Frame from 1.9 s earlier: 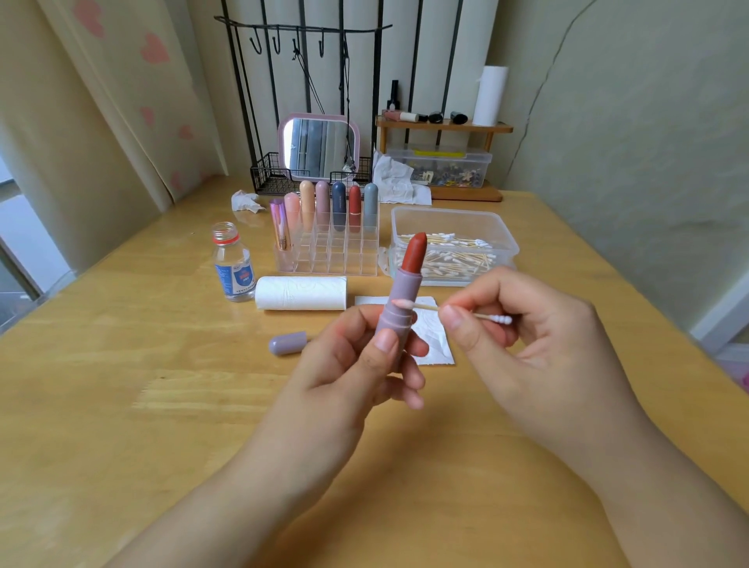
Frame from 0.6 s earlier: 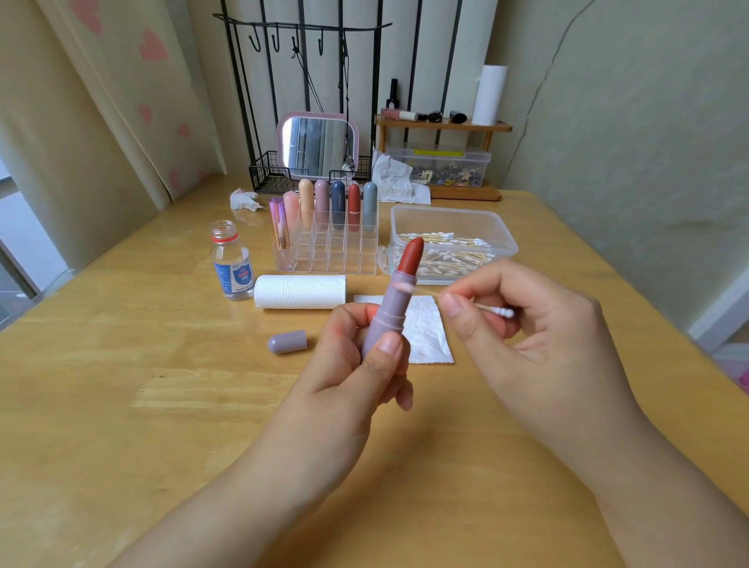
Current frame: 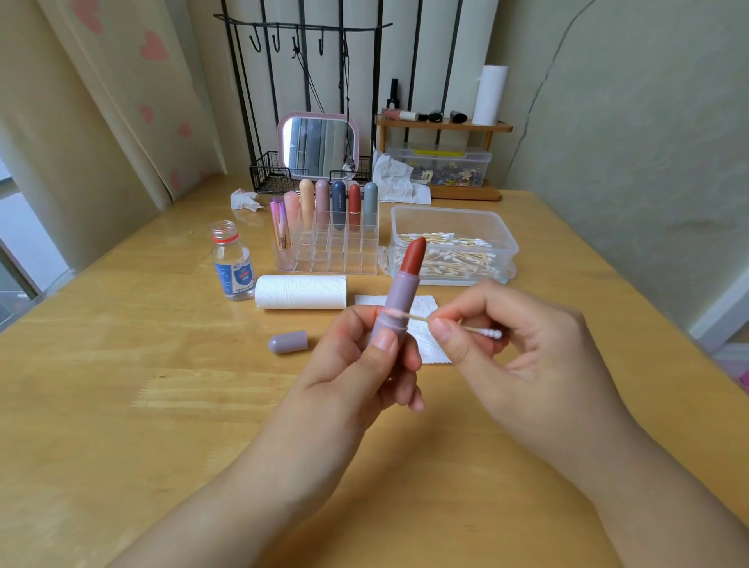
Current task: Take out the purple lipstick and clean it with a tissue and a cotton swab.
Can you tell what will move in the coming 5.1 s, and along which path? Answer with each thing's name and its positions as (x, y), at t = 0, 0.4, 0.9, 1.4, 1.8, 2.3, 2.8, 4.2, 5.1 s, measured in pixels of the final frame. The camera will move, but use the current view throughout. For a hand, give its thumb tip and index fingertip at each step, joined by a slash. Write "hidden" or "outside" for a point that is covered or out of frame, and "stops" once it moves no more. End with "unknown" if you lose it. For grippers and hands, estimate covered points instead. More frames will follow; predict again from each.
cotton swab: (444, 323) (445, 320) (442, 320) (450, 314) (459, 301) (463, 299) (445, 322) (443, 317) (445, 324)
left hand: (394, 334)/(414, 334) (395, 334)/(423, 339) (413, 340)/(407, 325) (397, 340)/(411, 337) (395, 336)/(415, 343) (393, 334)/(426, 338) (403, 341)/(407, 328) (394, 328)/(403, 321) (389, 325)/(414, 335)
right hand: (428, 320)/(434, 332) (433, 318)/(439, 330) (427, 320)/(433, 333) (438, 313)/(443, 327) (446, 301)/(450, 317) (453, 298)/(452, 315) (432, 316)/(435, 332) (432, 316)/(433, 331) (438, 317)/(437, 336)

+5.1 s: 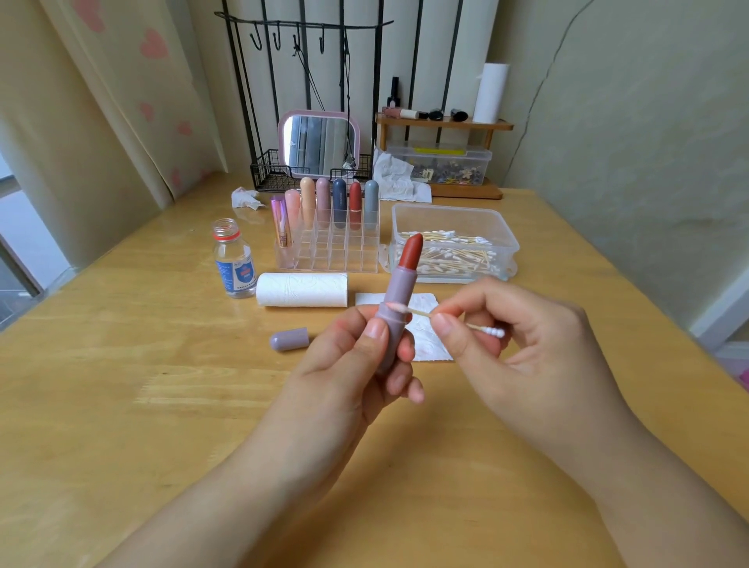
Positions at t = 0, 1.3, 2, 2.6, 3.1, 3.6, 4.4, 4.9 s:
cotton swab: (446, 320) (443, 317) (443, 312) (441, 318) (458, 300) (452, 303) (457, 301) (443, 323)
left hand: (390, 322)/(415, 331) (397, 319)/(405, 327) (388, 315)/(440, 335) (400, 332)/(408, 325) (391, 323)/(431, 332) (391, 321)/(435, 330) (393, 326)/(428, 340) (389, 321)/(422, 332)
right hand: (439, 314)/(438, 332) (434, 313)/(435, 332) (438, 309)/(436, 326) (437, 318)/(439, 337) (452, 299)/(450, 318) (446, 303)/(448, 322) (450, 298)/(452, 318) (436, 317)/(438, 337)

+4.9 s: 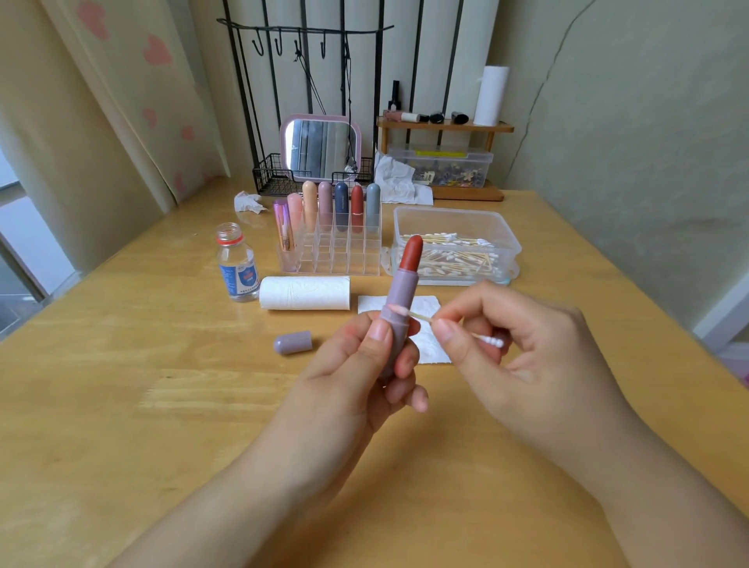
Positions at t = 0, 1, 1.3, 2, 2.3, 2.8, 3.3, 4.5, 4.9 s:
cotton swab: (446, 326) (464, 327) (462, 321) (452, 317) (464, 316) (445, 318) (450, 317) (473, 318) (471, 322)
left hand: (392, 324)/(425, 335) (413, 337)/(412, 335) (398, 330)/(413, 335) (401, 321)/(433, 327) (404, 332)/(420, 335) (393, 322)/(437, 336) (430, 345)/(435, 336) (413, 332)/(427, 326) (429, 346)/(400, 329)
right hand: (439, 320)/(441, 339) (452, 323)/(454, 343) (451, 322)/(453, 341) (446, 317)/(436, 323) (458, 317)/(446, 325) (430, 314)/(433, 346) (434, 314)/(433, 343) (457, 311)/(459, 338) (451, 317)/(456, 345)

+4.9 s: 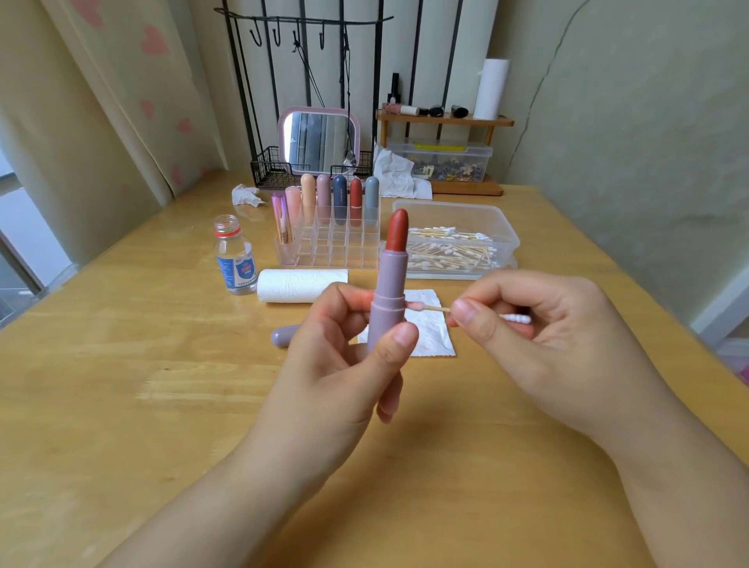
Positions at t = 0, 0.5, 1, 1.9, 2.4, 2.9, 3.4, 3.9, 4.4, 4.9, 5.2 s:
cotton swab: (468, 313) (448, 320) (465, 305) (458, 300) (468, 299) (452, 299) (445, 304) (459, 295) (447, 299) (454, 300) (434, 300)
left hand: (426, 336)/(397, 319) (421, 340)/(385, 323) (427, 325)/(431, 318) (401, 324)/(434, 323) (398, 307)/(441, 321) (415, 318)/(444, 327) (410, 321)/(451, 325) (406, 320)/(439, 317) (406, 315)/(446, 331) (403, 315)/(444, 336) (396, 310)/(444, 325)
right hand: (449, 308)/(454, 336) (429, 313)/(438, 341) (451, 308)/(445, 322) (436, 293)/(458, 307) (465, 289)/(465, 306) (446, 295)/(448, 311) (433, 296)/(444, 321) (463, 285)/(457, 307) (440, 287)/(446, 313) (448, 286)/(444, 313) (439, 280)/(434, 307)

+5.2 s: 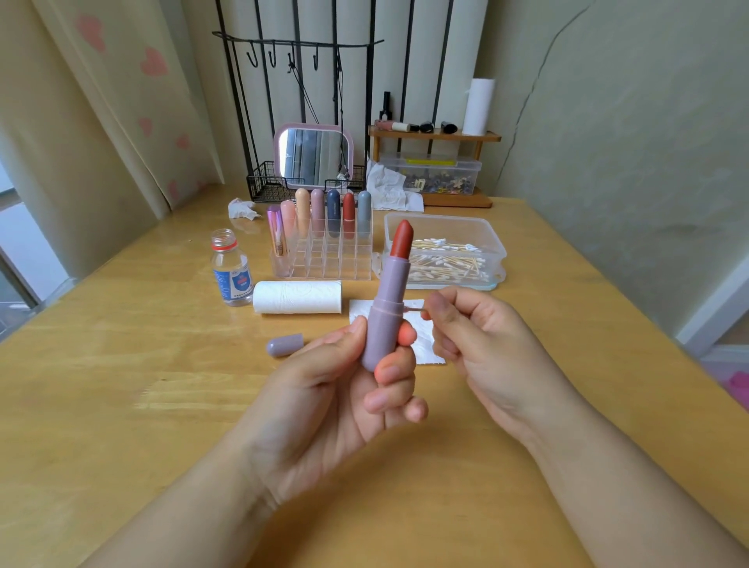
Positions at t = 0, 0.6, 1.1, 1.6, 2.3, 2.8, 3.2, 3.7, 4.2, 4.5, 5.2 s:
purple lipstick tube: (389, 297) (338, 292) (328, 306) stops
purple lipstick cap: (284, 344) hidden hidden hidden hidden (292, 345) (351, 327) (367, 338) (373, 341) (372, 339) (284, 305)
cotton swab: (421, 309) (436, 326) (425, 331) (418, 334) (411, 341) (406, 348) (432, 318) (413, 343) (414, 330) (414, 327) (404, 363)
left hand: (384, 319)/(429, 333) (343, 315)/(338, 309) (339, 323)/(327, 328) (340, 322)/(330, 328) (344, 331)/(328, 314) (300, 334)/(290, 325) (366, 337)/(373, 323) (382, 342)/(393, 345) (386, 347)/(394, 355) (386, 347)/(392, 357) (294, 304)/(296, 314)
right hand: (426, 290)/(422, 316) (445, 320)/(432, 329) (436, 333)/(415, 332) (429, 335)/(407, 331) (420, 345)/(399, 339) (418, 349)/(397, 352) (443, 311)/(426, 324) (438, 334)/(416, 338) (440, 326)/(428, 329) (440, 325)/(425, 327) (412, 359)/(401, 366)

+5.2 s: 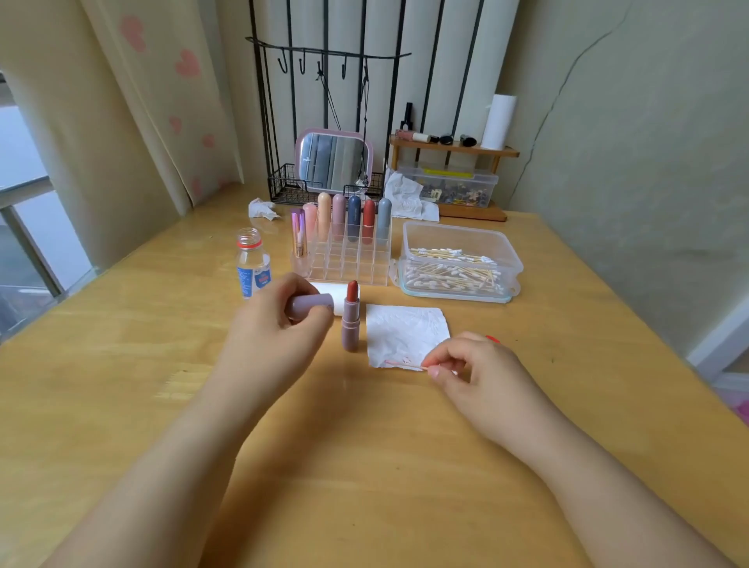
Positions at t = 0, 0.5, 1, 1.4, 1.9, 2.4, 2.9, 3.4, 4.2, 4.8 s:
purple lipstick tube: (351, 316) (351, 316) (359, 291) (345, 306) (346, 306) (347, 312) (373, 297) (380, 313) (354, 337) (332, 243)
purple lipstick cap: (310, 306) (315, 341) (316, 341) (317, 341) (317, 341) (317, 341) (317, 341) (330, 306) (336, 309) (336, 215)
cotton swab: (421, 369) (409, 383) stops
left hand: (318, 305)/(320, 315) (320, 343)/(325, 322) (346, 323)/(328, 299) (353, 297)/(376, 298) (344, 284)/(370, 293) (339, 283)/(365, 288) (348, 298)/(338, 293) (350, 325)/(344, 304) (369, 319)/(358, 318) (301, 266)/(302, 259)
right hand: (429, 366)/(418, 372) (375, 339)/(378, 304) (349, 317)/(354, 316) (335, 347)/(332, 353) (358, 313)/(324, 333) (355, 311)/(328, 325) (375, 303)/(366, 301) (380, 321)/(370, 307) (345, 355)/(333, 331) (336, 245)/(333, 245)

